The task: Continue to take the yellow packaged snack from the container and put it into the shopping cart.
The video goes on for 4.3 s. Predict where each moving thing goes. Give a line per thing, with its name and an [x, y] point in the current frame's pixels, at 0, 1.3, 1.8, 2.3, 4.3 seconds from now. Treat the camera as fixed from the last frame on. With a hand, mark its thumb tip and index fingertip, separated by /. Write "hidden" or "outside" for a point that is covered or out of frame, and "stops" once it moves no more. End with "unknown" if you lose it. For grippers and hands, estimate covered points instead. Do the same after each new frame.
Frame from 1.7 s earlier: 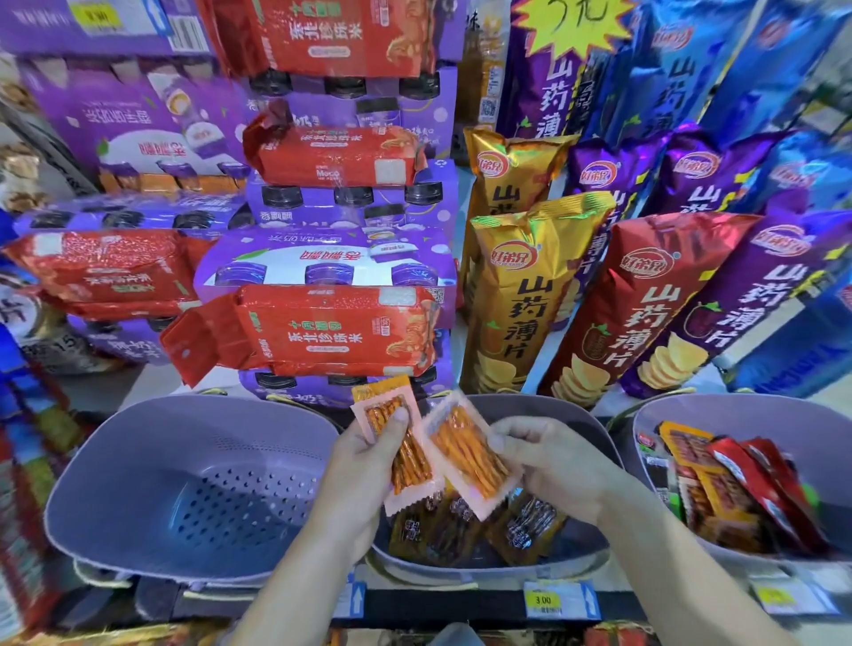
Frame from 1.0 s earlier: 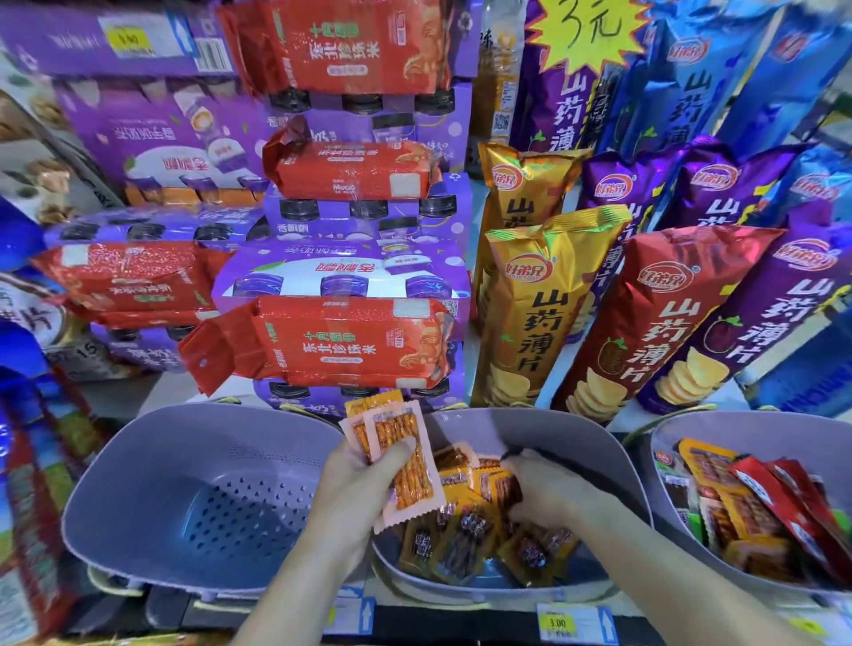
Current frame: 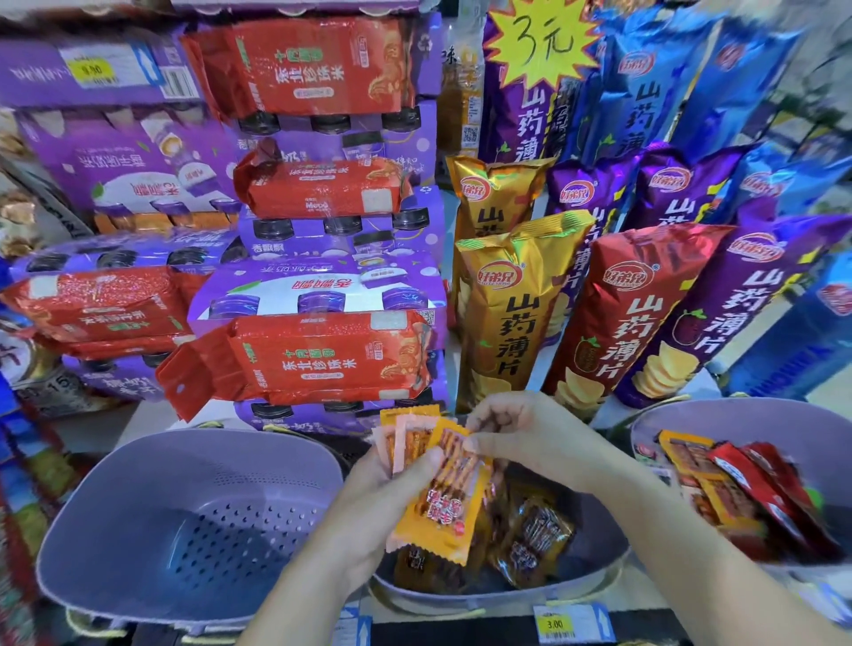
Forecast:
bunch of yellow snack packets: [433, 482] [406, 469] [411, 475] [416, 481] [381, 466]
left hand: [448, 449]/[448, 437] [425, 457]/[421, 437] unknown
right hand: [465, 443]/[466, 440] [527, 513]/[518, 503] unknown

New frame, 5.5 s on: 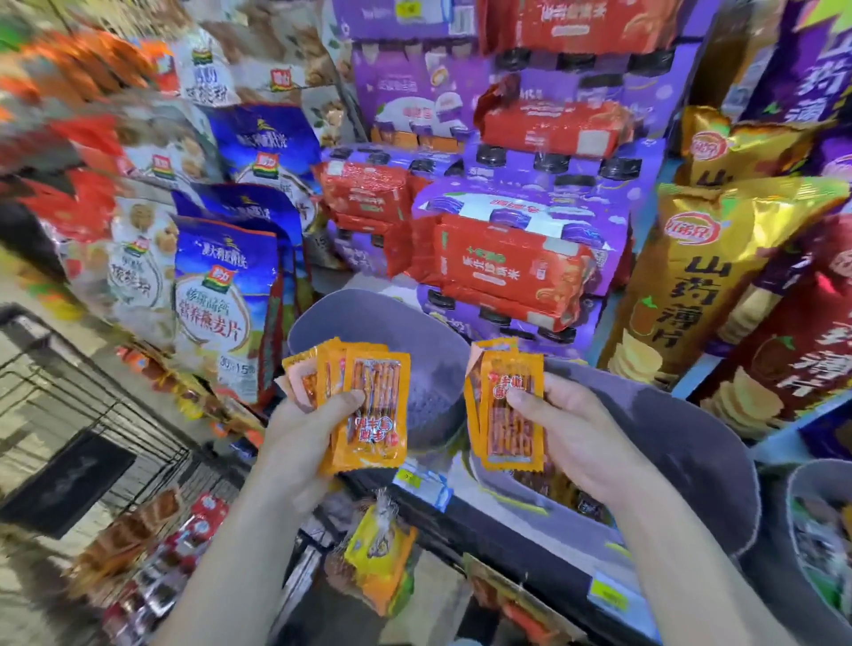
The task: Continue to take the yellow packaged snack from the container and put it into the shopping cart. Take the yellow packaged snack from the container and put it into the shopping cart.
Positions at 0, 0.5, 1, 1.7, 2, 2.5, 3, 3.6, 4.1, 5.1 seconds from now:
bunch of yellow snack packets: hidden hidden outside [22, 530] [92, 530] [117, 532] [107, 542] [107, 542] [107, 542] hidden
small bunch of yellow snack packets: [509, 409] [187, 523] outside [87, 473] [124, 488] [147, 501] [143, 500] [143, 500] [143, 500] hidden
right hand: [513, 390]/[492, 379] [174, 509]/[178, 495] outside [79, 466]/[75, 469] [119, 484]/[112, 486] [149, 497]/[140, 498] [137, 493]/[148, 480] [53, 566]/[80, 515] [186, 508]/[214, 448] [610, 467]/[608, 454]

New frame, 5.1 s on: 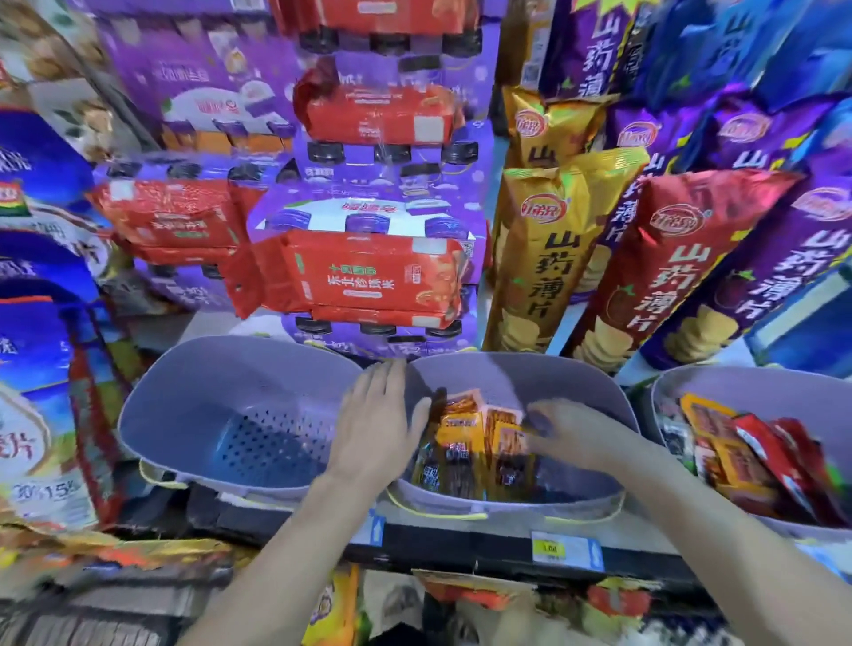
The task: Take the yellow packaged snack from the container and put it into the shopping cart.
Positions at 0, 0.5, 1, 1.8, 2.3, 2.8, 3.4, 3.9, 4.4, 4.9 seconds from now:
bunch of yellow snack packets: [510, 456] [508, 463] [485, 428] [390, 378] [387, 376] [406, 377] [383, 371] stops
left hand: [422, 392]/[395, 354] [422, 398]/[401, 360] [433, 388]/[415, 355] [391, 365]/[395, 368] [385, 356]/[394, 358] [409, 377]/[398, 358] [388, 365]/[380, 357] stops
right hand: [524, 438]/[519, 425] [509, 453]/[512, 443] [495, 414]/[493, 413] [453, 441]/[461, 434] [486, 409]/[483, 406] [452, 372]/[454, 369] [498, 469]/[498, 428] [492, 481]/[493, 448] [502, 487]/[473, 450] [503, 480]/[496, 464]

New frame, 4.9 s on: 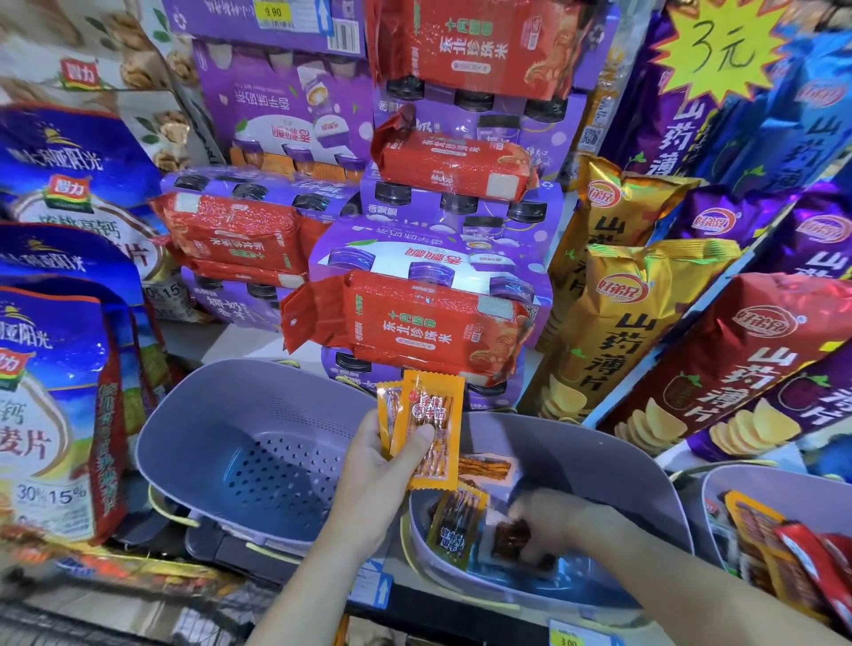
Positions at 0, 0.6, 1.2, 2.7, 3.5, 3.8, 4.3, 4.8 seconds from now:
left hand: [433, 424]/[419, 407] [430, 417]/[420, 402] [417, 412]/[407, 399] [418, 415]/[411, 406] [421, 415]/[412, 406] [420, 414]/[414, 405] [422, 414]/[413, 403] [432, 414]/[422, 400]
right hand: [525, 557]/[517, 535] [445, 439]/[456, 413] [475, 495]/[480, 497] [466, 522]/[471, 506] [480, 531]/[460, 511] [479, 544]/[470, 523] [492, 568]/[492, 536] [478, 430]/[468, 408]

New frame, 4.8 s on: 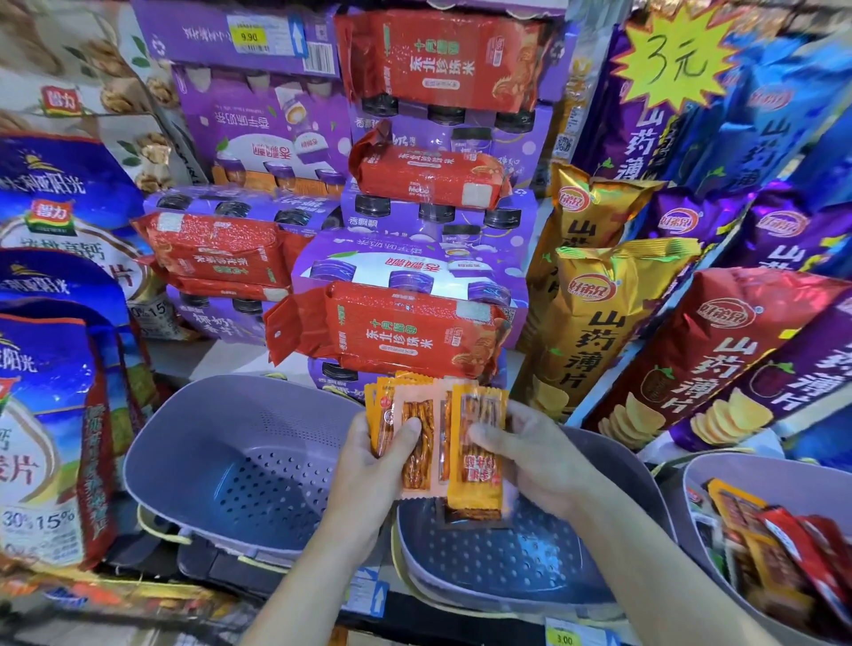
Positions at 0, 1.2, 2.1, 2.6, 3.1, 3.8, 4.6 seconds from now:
bunch of yellow snack packets: [415, 436] [382, 442] [312, 521] outside hidden outside outside
pink-edged snack packet: [473, 517] [468, 518] [467, 461] outside outside outside outside
left hand: [417, 418]/[408, 405] [397, 460]/[369, 424] [345, 538]/[293, 498] outside unknown
right hand: [462, 431]/[453, 411] [474, 538]/[474, 498] [455, 466]/[441, 449] outside outside outside outside

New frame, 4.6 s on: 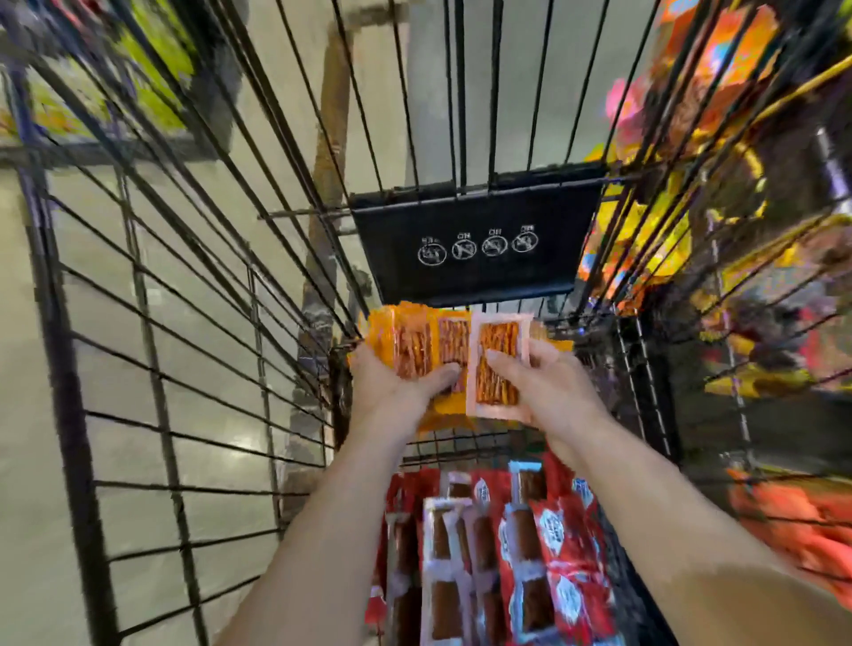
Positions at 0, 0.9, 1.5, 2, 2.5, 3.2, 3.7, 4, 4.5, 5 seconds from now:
bunch of yellow snack packets: [423, 353] [432, 377] [432, 377] [432, 377] hidden hidden hidden hidden hidden hidden
left hand: [461, 367]/[402, 340] [420, 522]/[373, 435] unknown
right hand: [488, 354]/[481, 348] [548, 513]/[578, 440] unknown

